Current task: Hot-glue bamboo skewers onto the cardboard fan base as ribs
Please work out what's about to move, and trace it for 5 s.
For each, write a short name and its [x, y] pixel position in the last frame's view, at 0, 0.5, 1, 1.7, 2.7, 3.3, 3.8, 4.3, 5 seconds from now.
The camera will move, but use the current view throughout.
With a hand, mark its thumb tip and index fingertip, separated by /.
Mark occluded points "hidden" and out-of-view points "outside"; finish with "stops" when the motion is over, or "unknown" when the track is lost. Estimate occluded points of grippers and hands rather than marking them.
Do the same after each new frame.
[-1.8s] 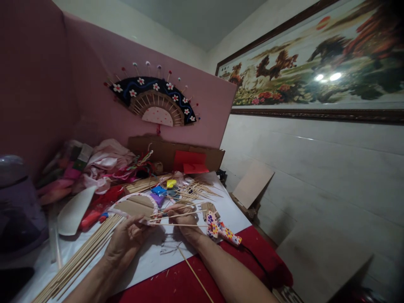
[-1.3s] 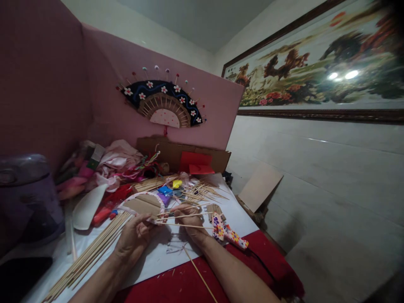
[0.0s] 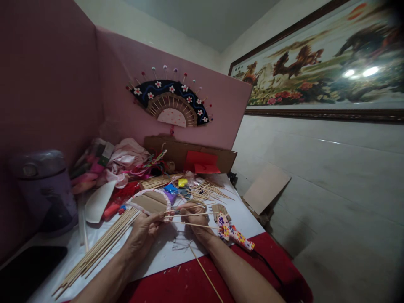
semicircular cardboard fan base with ribs: [150, 201] [150, 201] [149, 200] [147, 200] [142, 200] stops
bamboo skewer: [187, 207] [187, 207] [186, 205] [184, 203] [181, 196] [181, 197] [182, 198] [185, 204] [185, 205]
left hand: [167, 214]/[164, 211] [167, 213]/[164, 212] [164, 212]/[164, 210] [161, 209]/[162, 207] [155, 208]/[156, 204] [156, 208]/[156, 204] [156, 208]/[156, 204] [157, 208]/[158, 205] [158, 208]/[159, 206]

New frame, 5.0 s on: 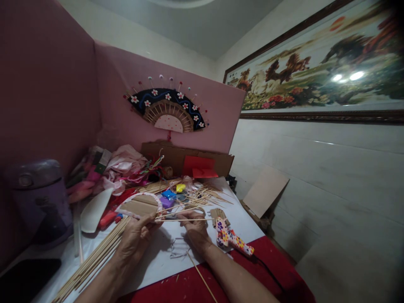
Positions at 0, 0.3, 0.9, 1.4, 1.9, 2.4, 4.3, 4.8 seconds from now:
left hand: [156, 215]/[157, 212] [156, 215]/[158, 212] [155, 215]/[157, 212] [156, 215]/[158, 211] [156, 215]/[156, 212] [156, 215]/[156, 210] [148, 207]/[154, 202] [144, 206]/[151, 199]
right hand: [179, 215]/[176, 217] [179, 215]/[176, 218] [179, 215]/[176, 216] [180, 215]/[176, 217] [179, 215]/[176, 216] [179, 215]/[176, 217] [176, 217]/[174, 221] [201, 198]/[199, 197]

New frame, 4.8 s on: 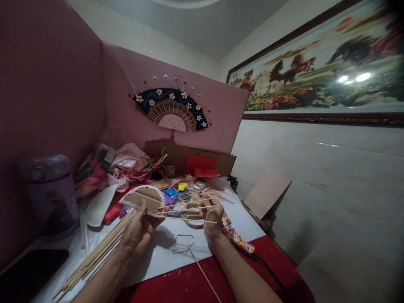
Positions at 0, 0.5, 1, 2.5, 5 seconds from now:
semicircular cardboard fan base with ribs: [145, 199] [144, 201] [141, 200] hidden [168, 208]
floral hot glue gun: [234, 237] [234, 237] [229, 229] [216, 214] [201, 222]
bamboo skewer: [187, 204] [184, 206] [183, 202] hidden [200, 256]
right hand: [203, 196]/[201, 195] [228, 196]/[227, 198] [235, 237]/[228, 224] [211, 228]/[217, 231] [191, 234]/[195, 231]

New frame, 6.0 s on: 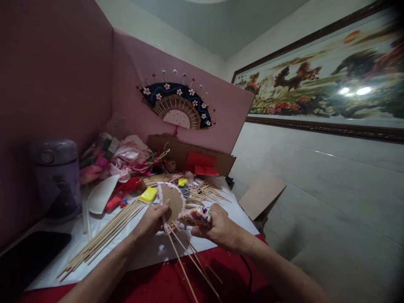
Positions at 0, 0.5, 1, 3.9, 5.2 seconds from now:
floral hot glue gun: [198, 217] [196, 217] [195, 218] [196, 218] [207, 208]

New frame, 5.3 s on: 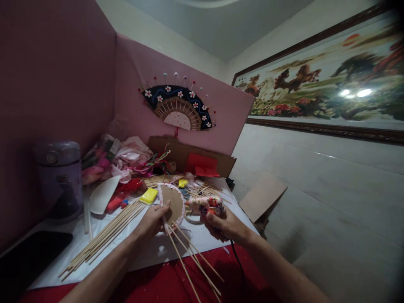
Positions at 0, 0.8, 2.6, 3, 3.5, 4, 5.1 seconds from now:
semicircular cardboard fan base with ribs: [172, 202] [166, 199] [127, 180] [144, 185] [154, 191] stops
floral hot glue gun: [208, 206] [225, 220] [228, 224] stops
bamboo skewer: [199, 252] [197, 239] [168, 175] [182, 198] [193, 204] [191, 202] [194, 206]
bamboo skewer: hidden hidden [164, 265] [216, 184] [191, 197] [190, 204] [193, 199]
left hand: [174, 202]/[176, 209] [168, 199]/[170, 201] [121, 181]/[128, 173] [144, 188]/[145, 182] [156, 197]/[158, 193] [156, 198]/[156, 198] [159, 198]/[159, 197]
right hand: [205, 213]/[203, 224] [231, 228]/[226, 216] [162, 242]/[161, 245] [209, 181]/[207, 182] [188, 198]/[190, 196] [182, 202]/[185, 200] [185, 198]/[188, 198]

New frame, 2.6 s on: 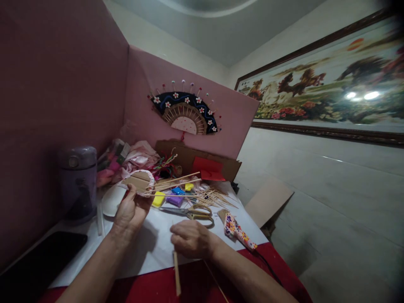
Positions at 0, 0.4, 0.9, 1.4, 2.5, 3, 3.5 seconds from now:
semicircular cardboard fan base with ribs: [139, 183] [155, 188] [164, 194] [165, 195] [165, 194] [164, 197] [161, 199]
bamboo skewer: [177, 178] [191, 201] [202, 208] [200, 206] [203, 209] [202, 211] [201, 212]
bamboo skewer: [176, 268] [225, 188] [200, 201] [199, 207] [202, 203] [200, 204] [199, 206]
left hand: [133, 183]/[139, 176] [154, 191]/[156, 185] [166, 200]/[168, 196] [166, 201]/[166, 200] [168, 201]/[169, 200] [173, 205]/[171, 202] [174, 206]/[170, 205]
right hand: [174, 245]/[172, 248] [217, 185]/[215, 186] [198, 201]/[199, 200] [192, 205]/[194, 204] [195, 202]/[197, 202] [194, 203]/[197, 203] [193, 207]/[194, 203]

